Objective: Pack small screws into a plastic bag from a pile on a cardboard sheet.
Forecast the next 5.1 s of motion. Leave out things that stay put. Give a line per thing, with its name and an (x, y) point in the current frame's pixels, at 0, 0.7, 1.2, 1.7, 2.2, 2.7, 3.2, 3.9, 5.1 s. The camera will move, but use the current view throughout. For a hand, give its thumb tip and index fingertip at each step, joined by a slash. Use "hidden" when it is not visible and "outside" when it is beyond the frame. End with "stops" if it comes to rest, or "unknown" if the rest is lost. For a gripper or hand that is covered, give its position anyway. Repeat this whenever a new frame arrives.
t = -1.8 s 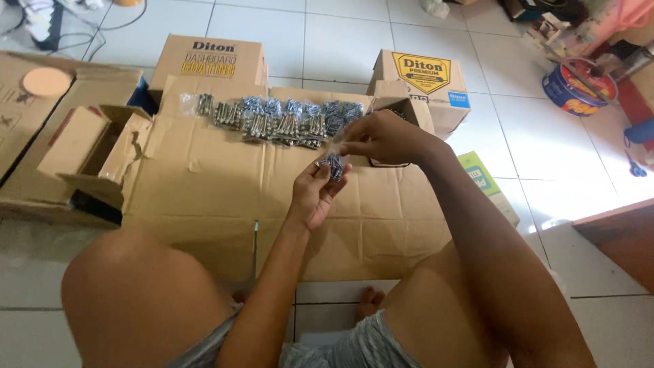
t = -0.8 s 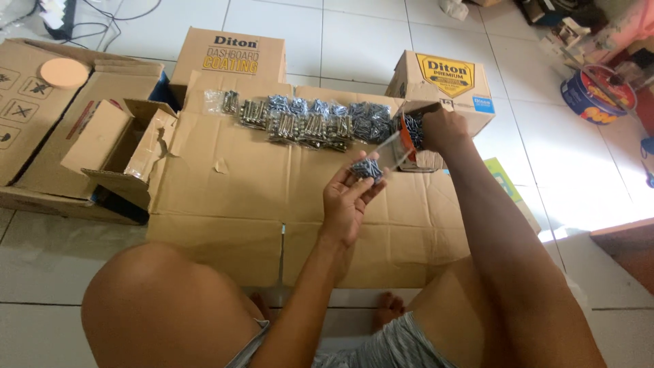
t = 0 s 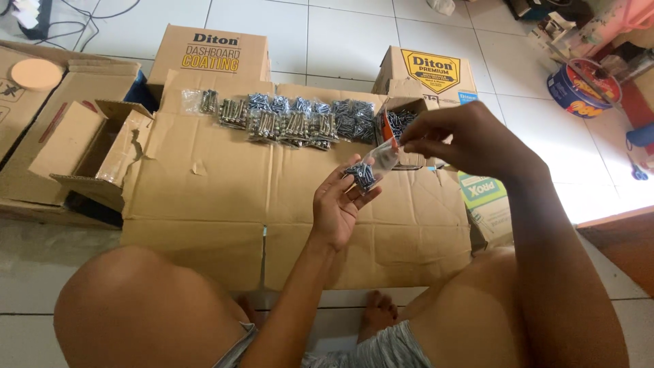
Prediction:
clear plastic bag of small screws: (369, 171) (372, 178) (360, 172) (371, 170) (363, 169) (364, 170) (368, 170) (312, 140) (301, 147)
left hand: (351, 180)/(356, 159) (362, 182)/(365, 160) (370, 184)/(357, 159) (370, 182)/(362, 161) (366, 178)/(359, 159) (364, 176)/(359, 160) (362, 175)/(361, 156) (299, 151)/(299, 138) (291, 155)/(291, 144)
right hand: (408, 150)/(401, 142) (392, 174)/(383, 168) (375, 173)/(363, 164) (388, 164)/(382, 155) (376, 167)/(369, 158) (372, 165)/(372, 159) (377, 155)/(371, 157) (422, 116)/(424, 104) (407, 140)/(400, 128)

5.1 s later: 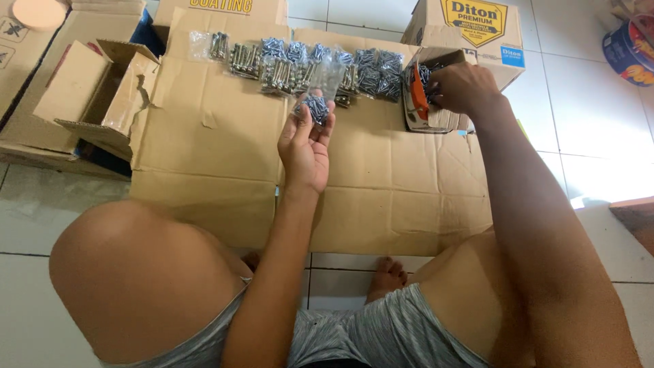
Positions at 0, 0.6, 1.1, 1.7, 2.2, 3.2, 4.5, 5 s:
clear plastic bag of small screws: (319, 100) (343, 104) (371, 112) (372, 119) (367, 121) stops
left hand: (307, 109)/(308, 97) (337, 119)/(329, 97) (361, 128)/(355, 100) (366, 132)/(358, 101) (363, 132)/(355, 102) (363, 127)/(356, 104) (354, 122)/(357, 101) (356, 120)/(363, 101)
right hand: (438, 99)/(431, 84) (434, 51)/(425, 48) (408, 89)/(407, 76) (401, 108)/(403, 104) (400, 122)/(377, 105) (376, 126)/(371, 116) (374, 117)/(372, 118) (379, 100)/(374, 118)

